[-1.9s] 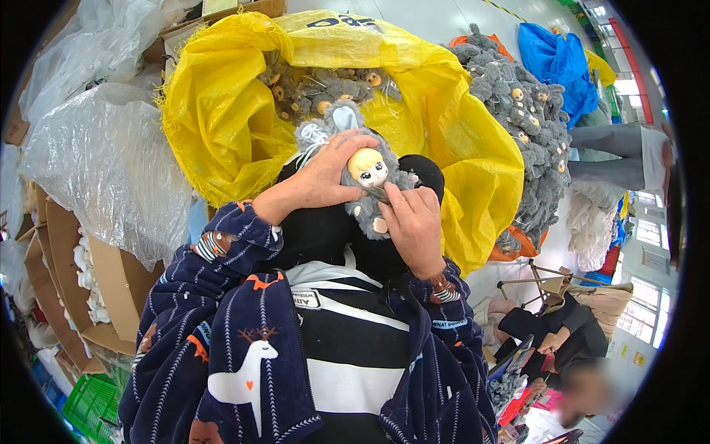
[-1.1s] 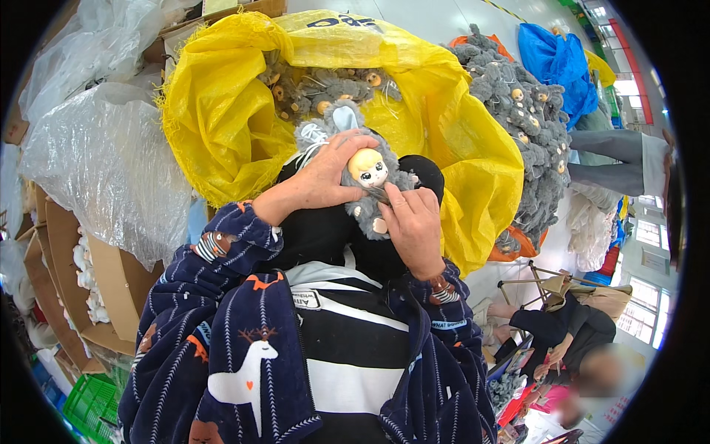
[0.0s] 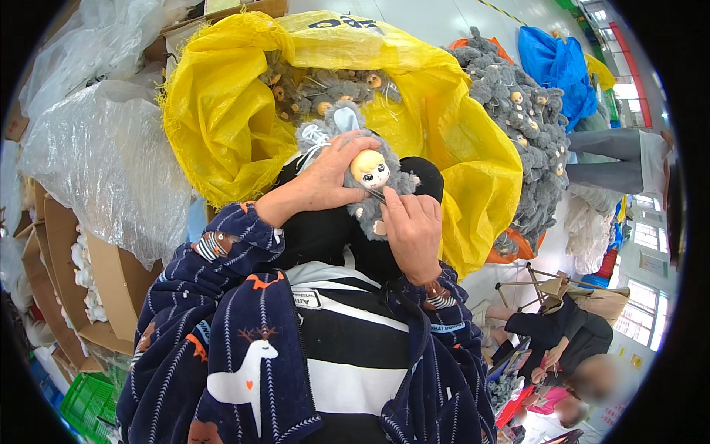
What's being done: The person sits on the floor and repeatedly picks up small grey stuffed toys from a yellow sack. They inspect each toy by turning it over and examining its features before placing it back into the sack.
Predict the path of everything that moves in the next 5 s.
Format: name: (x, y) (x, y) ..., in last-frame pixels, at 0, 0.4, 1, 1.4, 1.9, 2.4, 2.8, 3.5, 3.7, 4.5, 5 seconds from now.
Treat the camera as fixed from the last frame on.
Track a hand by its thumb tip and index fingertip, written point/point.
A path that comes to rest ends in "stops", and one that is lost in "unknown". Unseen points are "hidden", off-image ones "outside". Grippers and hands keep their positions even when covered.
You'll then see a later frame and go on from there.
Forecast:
right hand: (390, 209)/(390, 191) (391, 208)/(391, 191) (390, 210)/(390, 191) (388, 206)/(389, 188) (385, 203)/(388, 188) (372, 207)/(378, 190) (384, 204)/(392, 187) (384, 214)/(391, 196) stops

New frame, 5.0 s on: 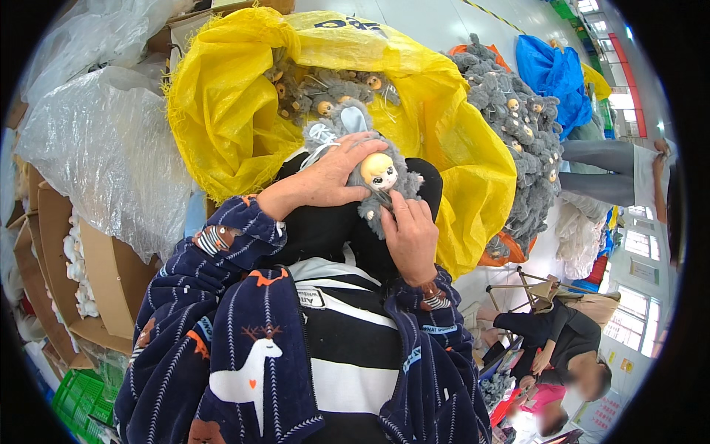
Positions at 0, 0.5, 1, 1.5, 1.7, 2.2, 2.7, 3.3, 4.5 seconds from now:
small dark thread snips: (385, 200) (384, 200) (384, 199) (386, 202) (384, 218) (388, 206) (382, 205) (383, 204) (425, 205)
right hand: (387, 212)/(393, 194) (387, 211)/(394, 194) (385, 209)/(392, 193) (380, 210)/(388, 197) (370, 217)/(377, 203) (386, 215)/(394, 201) (382, 215)/(389, 202) (381, 213)/(388, 202) (408, 201)/(406, 196)

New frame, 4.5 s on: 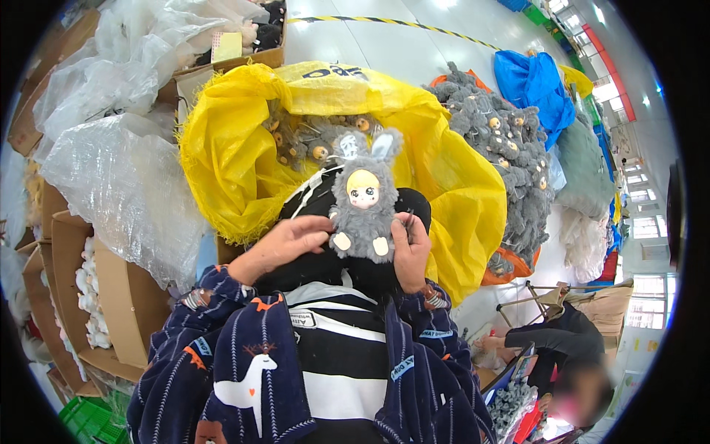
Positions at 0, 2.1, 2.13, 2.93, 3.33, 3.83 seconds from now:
grey plush bunny doll: (364, 202) (497, 156) (519, 155) hidden hidden hidden
small dark thread snips: (408, 225) hidden hidden (420, 180) (412, 176) (388, 194)
grey plush bunny doll: hidden hidden hidden (287, 153) (306, 138) (336, 217)
left hand: (320, 234)/(329, 223) (303, 194)/(305, 192) (298, 188)/(300, 187) (293, 155)/(286, 159) (285, 131)/(285, 134) (352, 286)/(349, 278)
right hand: (392, 224)/(390, 220) (482, 190)/(493, 180) (505, 186)/(518, 177) (405, 175)/(403, 173) (398, 170)/(396, 171) (367, 198)/(372, 180)

